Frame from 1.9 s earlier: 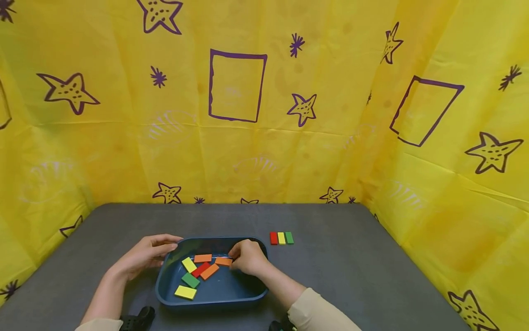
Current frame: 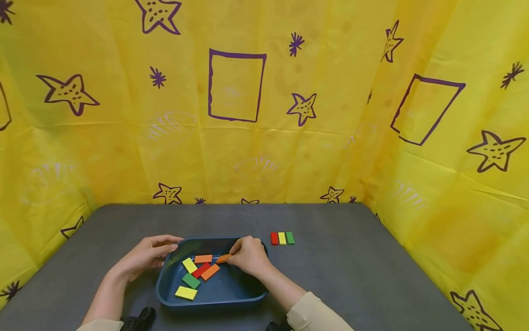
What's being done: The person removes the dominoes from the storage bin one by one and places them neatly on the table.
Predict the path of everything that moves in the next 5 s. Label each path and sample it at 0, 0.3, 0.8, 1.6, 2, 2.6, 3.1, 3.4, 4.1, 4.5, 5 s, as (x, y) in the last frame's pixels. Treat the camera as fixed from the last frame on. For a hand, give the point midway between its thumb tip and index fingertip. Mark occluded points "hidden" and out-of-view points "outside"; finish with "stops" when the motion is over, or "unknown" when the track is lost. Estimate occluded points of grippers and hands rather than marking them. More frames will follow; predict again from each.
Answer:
orange domino: (223, 258) (223, 253) (224, 249) (238, 229) (263, 217) (289, 217) (298, 227) (299, 232) (299, 237) stops
right hand: (225, 261) (223, 255) (225, 251) (239, 235) (265, 223) (290, 222) (300, 231) (300, 236) (300, 243) stops

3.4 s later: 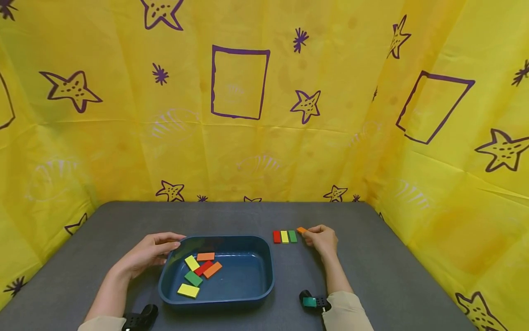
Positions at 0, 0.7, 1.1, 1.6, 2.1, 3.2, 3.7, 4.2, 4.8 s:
right hand: (303, 235) (303, 242) (301, 243) (302, 242) (292, 235) (232, 243) (217, 255) (212, 268) (215, 273)

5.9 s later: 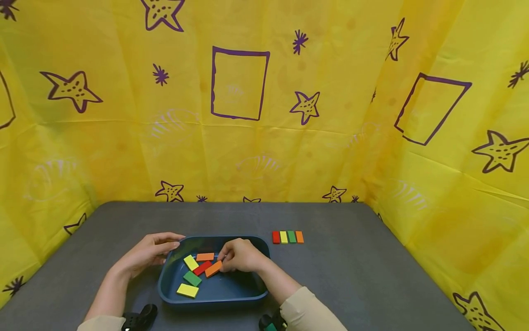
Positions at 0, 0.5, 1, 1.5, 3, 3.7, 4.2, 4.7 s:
orange domino: (213, 268) (213, 259) (217, 241) (232, 225) (298, 205) (308, 221) (309, 230) (309, 234)
right hand: (216, 269) (214, 259) (220, 244) (235, 230) (299, 210) (309, 226) (311, 236) (311, 242)

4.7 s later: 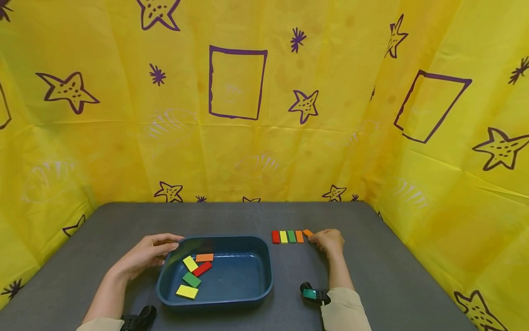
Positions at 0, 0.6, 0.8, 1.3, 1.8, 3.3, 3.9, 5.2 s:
right hand: (311, 242) (307, 246) (306, 246) (307, 245) (296, 234) (231, 240) (207, 257) (184, 295)

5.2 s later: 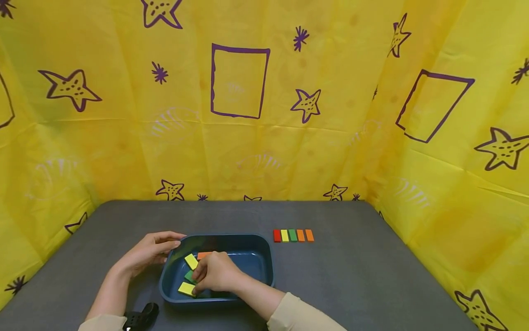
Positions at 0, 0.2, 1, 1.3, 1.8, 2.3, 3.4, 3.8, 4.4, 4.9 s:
yellow domino: (188, 289) (187, 288) (186, 293) (186, 293) (187, 280) (188, 264) (220, 218) (245, 200) (281, 188) (302, 190)
right hand: (186, 293) (186, 295) (187, 295) (188, 296) (188, 284) (189, 268) (222, 224) (248, 208) (283, 195) (304, 196)

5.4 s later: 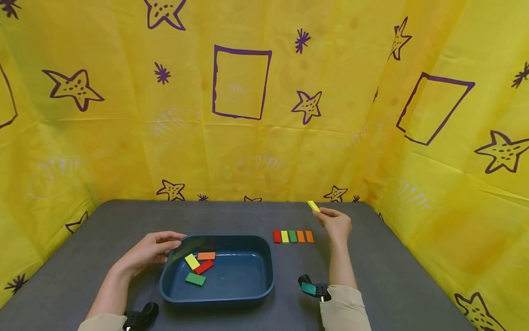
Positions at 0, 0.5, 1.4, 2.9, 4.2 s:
yellow domino: (314, 207) (317, 222) (318, 235) stops
right hand: (315, 211) (319, 228) (320, 240) (322, 247) (289, 213)

